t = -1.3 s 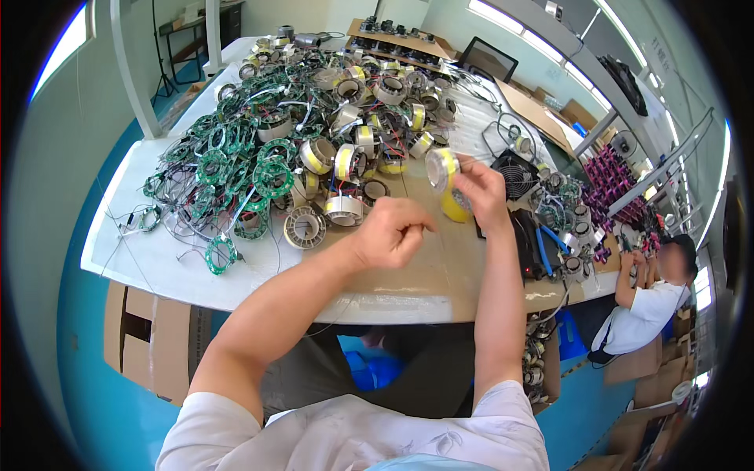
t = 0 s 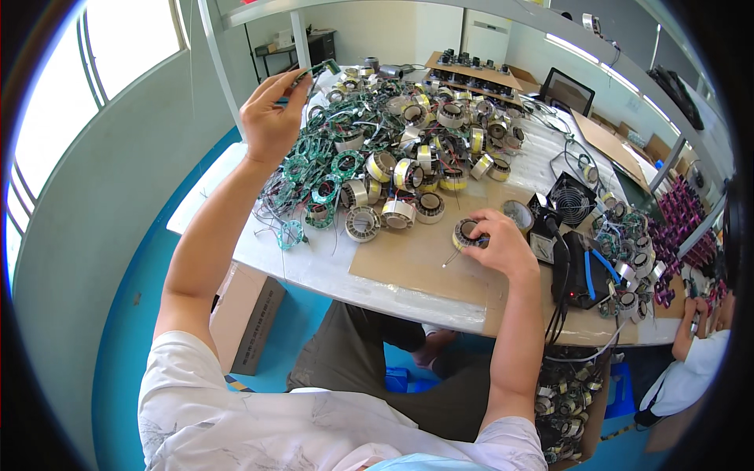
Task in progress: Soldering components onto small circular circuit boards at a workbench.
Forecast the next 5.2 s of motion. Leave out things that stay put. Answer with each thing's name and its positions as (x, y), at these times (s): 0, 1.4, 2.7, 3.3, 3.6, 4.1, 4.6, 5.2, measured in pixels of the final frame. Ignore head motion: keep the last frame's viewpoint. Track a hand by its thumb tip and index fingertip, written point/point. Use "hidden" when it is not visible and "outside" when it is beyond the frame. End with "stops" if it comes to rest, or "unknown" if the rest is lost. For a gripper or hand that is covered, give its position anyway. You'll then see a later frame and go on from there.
motor stator with yellow tape: (470, 235) (453, 228) stops
green ring circuit board with wires: (320, 69) (455, 206) (460, 205) (463, 205) (465, 206) stops
left hand: (303, 81)/(304, 68) (444, 205)/(449, 195) (446, 210)/(456, 198) (448, 211)/(458, 200) (449, 212)/(459, 200) (452, 211)/(464, 199) stops
right hand: (468, 251)/(476, 240) (478, 260)/(471, 238) (458, 219)/(460, 212) (461, 215)/(463, 212) (461, 215)/(464, 214) stops

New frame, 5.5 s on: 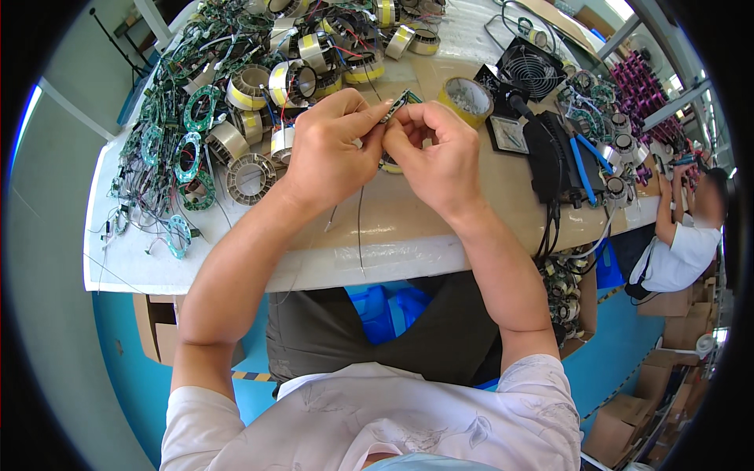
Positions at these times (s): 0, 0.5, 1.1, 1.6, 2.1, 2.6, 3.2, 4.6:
motor stator with yellow tape: (391, 161) (391, 161) (387, 152) (382, 154) (389, 147) (397, 150) (399, 154) (412, 158)
green ring circuit board with wires: (401, 104) (399, 101) (388, 95) (386, 102) (387, 91) (396, 92) stops
left hand: (380, 125)/(392, 104) (374, 119)/(381, 100) (384, 105)/(381, 87) (380, 108)/(381, 91) (381, 103)/(382, 86) (379, 100)/(384, 79) (380, 103)/(389, 84) (385, 97)/(387, 96)
right hand: (392, 128)/(399, 122) (459, 107)/(443, 98) (419, 165)/(407, 154) (405, 147)/(396, 137) (405, 112)/(393, 106) (401, 110)/(396, 102) (397, 111)/(394, 105) (406, 100)/(416, 107)

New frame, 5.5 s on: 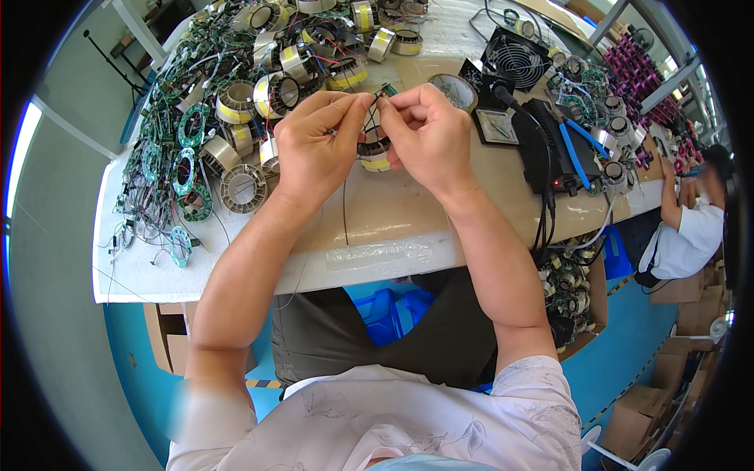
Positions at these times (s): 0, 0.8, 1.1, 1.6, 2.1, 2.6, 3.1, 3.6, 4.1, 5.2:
green ring circuit board with wires: (382, 93) (398, 116) (397, 118) (387, 118) (390, 119) (395, 117) stops
black-handled soldering iron: (505, 97) (505, 97) (505, 97) (505, 97) (505, 97) (505, 97) (505, 97) (514, 100) (484, 177) (476, 177)
left hand: (364, 102)/(366, 96) (386, 134)/(392, 118) (385, 140)/(392, 124) (354, 110)/(340, 96) (362, 119)/(354, 114) (372, 125)/(368, 120) (378, 126)/(372, 124) (375, 126)/(370, 124) stops
right hand: (382, 104)/(395, 111) (417, 94)/(420, 109) (410, 107)/(404, 105) (411, 106)/(406, 102) (412, 107)/(405, 102) (412, 105)/(406, 100) (455, 71)/(443, 84) (533, 100)/(511, 108) (511, 183)/(503, 167) (502, 176)/(483, 166)

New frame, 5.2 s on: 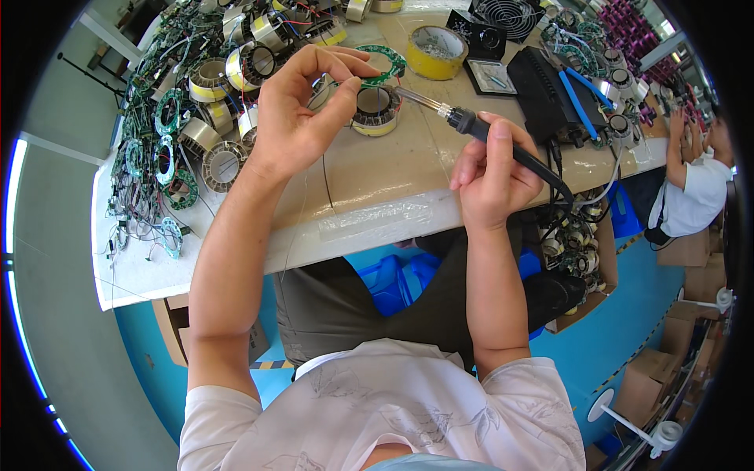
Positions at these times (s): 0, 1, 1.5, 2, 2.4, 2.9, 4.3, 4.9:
green ring circuit board with wires: (378, 66) (384, 60) (404, 57) (397, 60) (374, 68) (376, 72) stops
black-handled soldering iron: (474, 125) (464, 92) (405, 106) (477, 95) (510, 108) (488, 113) stops
left hand: (352, 82)/(351, 82) (368, 79)/(363, 76) (389, 88)/(380, 76) (387, 81)/(380, 71) (351, 78)/(347, 79) (346, 82)/(345, 81) (356, 85)/(356, 81) (359, 82)/(360, 80)
right hand: (503, 125)/(481, 115) (465, 85)/(462, 58) (407, 85)/(391, 61) (451, 87)/(455, 54) (535, 122)/(514, 96) (519, 118)/(494, 99) (515, 113)/(491, 97) (513, 112)/(488, 97)

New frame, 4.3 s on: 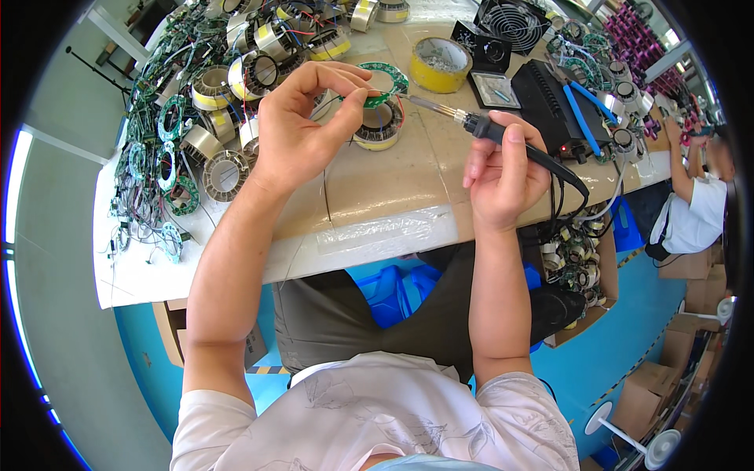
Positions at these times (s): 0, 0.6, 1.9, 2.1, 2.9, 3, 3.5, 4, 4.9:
motor stator with yellow tape: (377, 126) (377, 126) (377, 126) (377, 126) (359, 132) (367, 131) (616, 105) hidden hidden
green ring circuit board with wires: (382, 84) (383, 84) (380, 81) (390, 76) (363, 83) (371, 77) (623, 54) hidden hidden
black-handled soldering iron: (487, 128) (485, 127) (492, 121) (520, 108) (523, 91) (523, 91) (523, 91) (523, 91) hidden
left hand: (358, 98)/(357, 94) (360, 95)/(361, 93) (355, 93)/(349, 91) (364, 88)/(360, 90) (345, 94)/(339, 94) (348, 87)/(343, 86) (304, 68)/(307, 73) (344, 87)/(340, 88) (375, 138)/(358, 142)
right hand: (517, 129)/(494, 112) (515, 128)/(491, 112) (521, 124)/(503, 110) (536, 108)/(527, 100) (375, 129)/(390, 125) (374, 112)/(394, 114) (632, 84)/(629, 83) (642, 159)/(643, 160) outside

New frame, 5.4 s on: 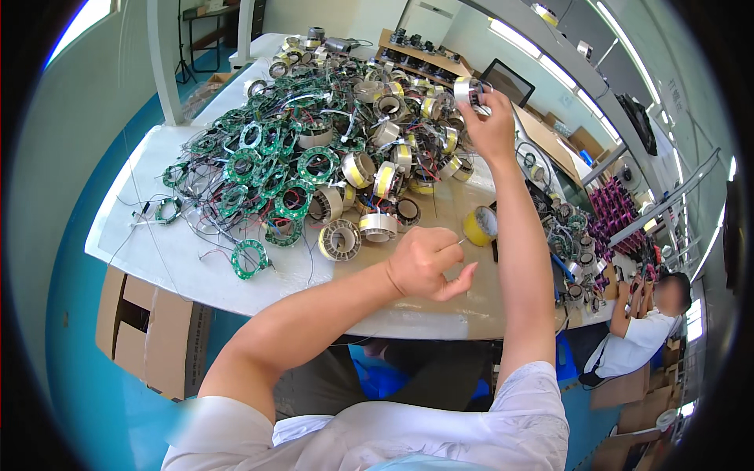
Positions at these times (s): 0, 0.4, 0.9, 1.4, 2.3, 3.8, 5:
motor stator with pale band: (470, 93) (452, 230) (442, 247) (440, 246) (453, 260) (462, 263) (462, 263)
green ring circuit board with wires: hidden hidden hidden (444, 63) (456, 193) (460, 284) (446, 212)
green ring circuit board with tangled leads: hidden hidden hidden hidden (475, 187) (461, 128) (429, 137)
left hand: (466, 264)/(456, 263) (438, 209)/(440, 211) (424, 121)/(422, 118) (439, 62)/(443, 54) (454, 178)/(459, 161) (451, 279)/(456, 271) (434, 217)/(439, 205)
right hand: (461, 104)/(475, 100) (450, 245)/(459, 232) (434, 266)/(439, 248) (430, 262)/(438, 244) (452, 266)/(449, 246) (469, 118)/(465, 110) (444, 233)/(442, 222)

